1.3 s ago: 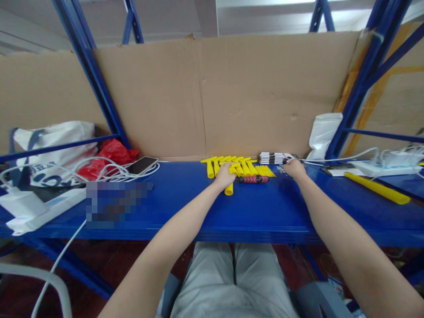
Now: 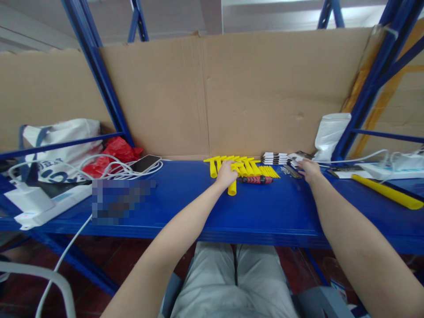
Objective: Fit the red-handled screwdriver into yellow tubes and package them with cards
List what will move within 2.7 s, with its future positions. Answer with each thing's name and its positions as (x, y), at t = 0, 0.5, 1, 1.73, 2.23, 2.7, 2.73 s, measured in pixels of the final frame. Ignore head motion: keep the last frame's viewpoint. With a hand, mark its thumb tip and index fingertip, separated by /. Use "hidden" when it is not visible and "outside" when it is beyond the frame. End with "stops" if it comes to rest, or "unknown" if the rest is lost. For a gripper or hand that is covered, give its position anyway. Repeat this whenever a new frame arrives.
black and white packaging card: (296, 161) (305, 156) (273, 145) (246, 162) (252, 157) (254, 152) (254, 152)
left hand: (232, 171)/(236, 162) (231, 170)/(232, 163) (232, 170)/(233, 162) (231, 168)/(235, 165) (237, 173)/(231, 172) unknown
right hand: (296, 162)/(297, 157) (309, 154)/(313, 154) (280, 153)/(288, 146) (259, 165)/(262, 164) (264, 161)/(266, 160) (265, 155)/(270, 155) (265, 154)/(270, 155)

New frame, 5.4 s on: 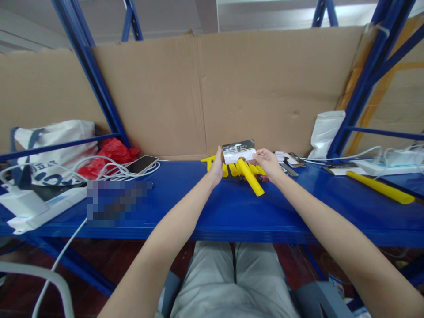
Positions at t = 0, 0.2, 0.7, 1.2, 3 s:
yellow T-shaped scraper: (249, 175) (255, 176) (254, 177) (256, 182) (363, 179)
black and white packaging card: (239, 152) (240, 151) (234, 159) (233, 159) (340, 152)
left hand: (222, 146)/(235, 150) (226, 146)/(234, 152) (230, 160)/(222, 148) (229, 161)/(221, 148) (232, 162)/(228, 155)
right hand: (250, 153)/(255, 154) (251, 153)/(256, 154) (247, 158)/(252, 155) (242, 172)/(240, 167) (344, 166)/(340, 163)

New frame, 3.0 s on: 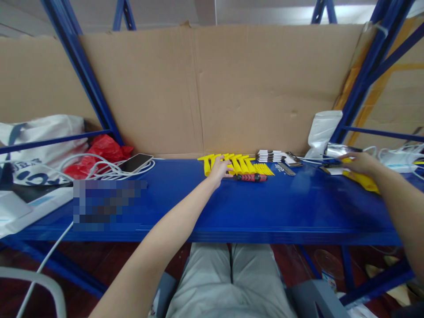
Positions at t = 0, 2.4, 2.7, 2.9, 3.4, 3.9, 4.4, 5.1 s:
yellow T-shaped scraper: (361, 178) (358, 177) (381, 189) stops
black and white packaging card: (338, 152) (339, 167) stops
yellow T-shaped scraper: (207, 165) (207, 165) (207, 165) (207, 162) (208, 163) (208, 153) (254, 160) (233, 169)
left hand: (229, 161)/(226, 154) (234, 173)/(235, 169) (218, 169)/(214, 163) (216, 171)/(210, 165) (214, 168)/(210, 161) (211, 154)/(212, 151) (250, 174)/(250, 153) (238, 169)/(237, 165)
right hand: (340, 166)/(337, 162) (348, 175)/(350, 170) (309, 165)/(309, 160) (288, 158)/(288, 155) (264, 167)/(263, 165) (260, 168)/(257, 162) (268, 153)/(267, 146) (248, 167)/(242, 164)

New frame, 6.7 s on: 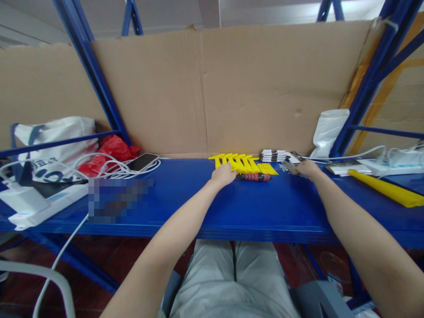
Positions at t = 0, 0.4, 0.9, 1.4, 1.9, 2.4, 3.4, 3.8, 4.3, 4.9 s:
yellow T-shaped scraper: (229, 168) (232, 167) (236, 169) (236, 171) (237, 171) (236, 171) (237, 171) (242, 174) (247, 176) (236, 170)
metal scraper blade: (291, 168) (274, 156) (248, 159) (249, 159) (250, 161) (250, 161) (251, 162) (258, 166) (265, 170) (249, 162)
left hand: (233, 171)/(230, 168) (236, 169)/(233, 168) (244, 168)/(240, 163) (244, 169)/(248, 161) (245, 169)/(249, 162) (244, 169)/(250, 162) (244, 171)/(251, 164) (249, 172)/(256, 165) (255, 176)/(263, 166) (242, 168)/(247, 160)
right hand: (292, 169)/(295, 170) (277, 158)/(281, 162) (253, 162)/(258, 167) (254, 163)/(258, 168) (257, 166)/(257, 168) (257, 166)/(258, 169) (255, 168)/(256, 170) (257, 164)/(257, 167) (258, 161)/(261, 165) (284, 161)/(283, 164)

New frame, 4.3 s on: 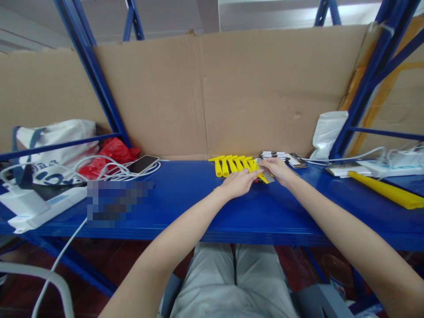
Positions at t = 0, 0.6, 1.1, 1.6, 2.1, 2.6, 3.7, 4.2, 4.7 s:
yellow T-shaped scraper: (246, 178) (236, 172) (235, 172) (236, 172) (236, 172) (240, 174) (244, 177) (243, 176) (240, 175)
metal scraper blade: (265, 171) (249, 164) (249, 164) (249, 165) (250, 165) (254, 168) hidden hidden hidden
yellow plastic clamp plate: hidden (272, 172) (272, 172) (275, 171) (282, 158) (267, 158) (259, 171) (257, 169) (253, 169)
left hand: (255, 178)/(262, 168) (242, 170)/(246, 162) (241, 170)/(246, 162) (241, 171)/(246, 163) (242, 171)/(246, 163) (246, 174)/(248, 162) (252, 178)/(252, 172) (250, 175)/(252, 171) (246, 175)/(248, 171)
right hand: (257, 163)/(261, 166) (284, 163)/(283, 166) (272, 170)/(274, 175) (275, 171)/(275, 173) (283, 154)/(282, 156) (264, 158)/(268, 159) (252, 171)/(261, 169) (262, 160)/(264, 160) (288, 170)/(285, 171)

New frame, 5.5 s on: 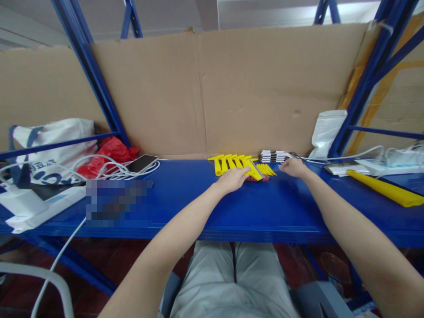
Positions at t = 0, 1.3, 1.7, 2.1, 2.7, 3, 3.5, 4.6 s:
yellow T-shaped scraper: (240, 175) (245, 178) (244, 177) (240, 173) (239, 172) (236, 166) (228, 179) (229, 182)
yellow plastic clamp plate: (254, 170) (260, 174) (260, 175) (254, 167) (252, 165) (246, 158) (238, 154) (242, 160)
left hand: (247, 175)/(251, 171) (253, 178)/(255, 176) (254, 179)/(256, 176) (247, 172)/(251, 168) (243, 174)/(247, 158) (237, 168)/(239, 153) (240, 164)/(240, 162) (244, 171)/(241, 169)
right hand: (280, 169)/(281, 171) (255, 166)/(258, 161) (255, 166)/(258, 161) (251, 167)/(255, 169) (249, 167)/(255, 170) (263, 157)/(261, 162) (286, 169)/(284, 171) (275, 167)/(277, 171)

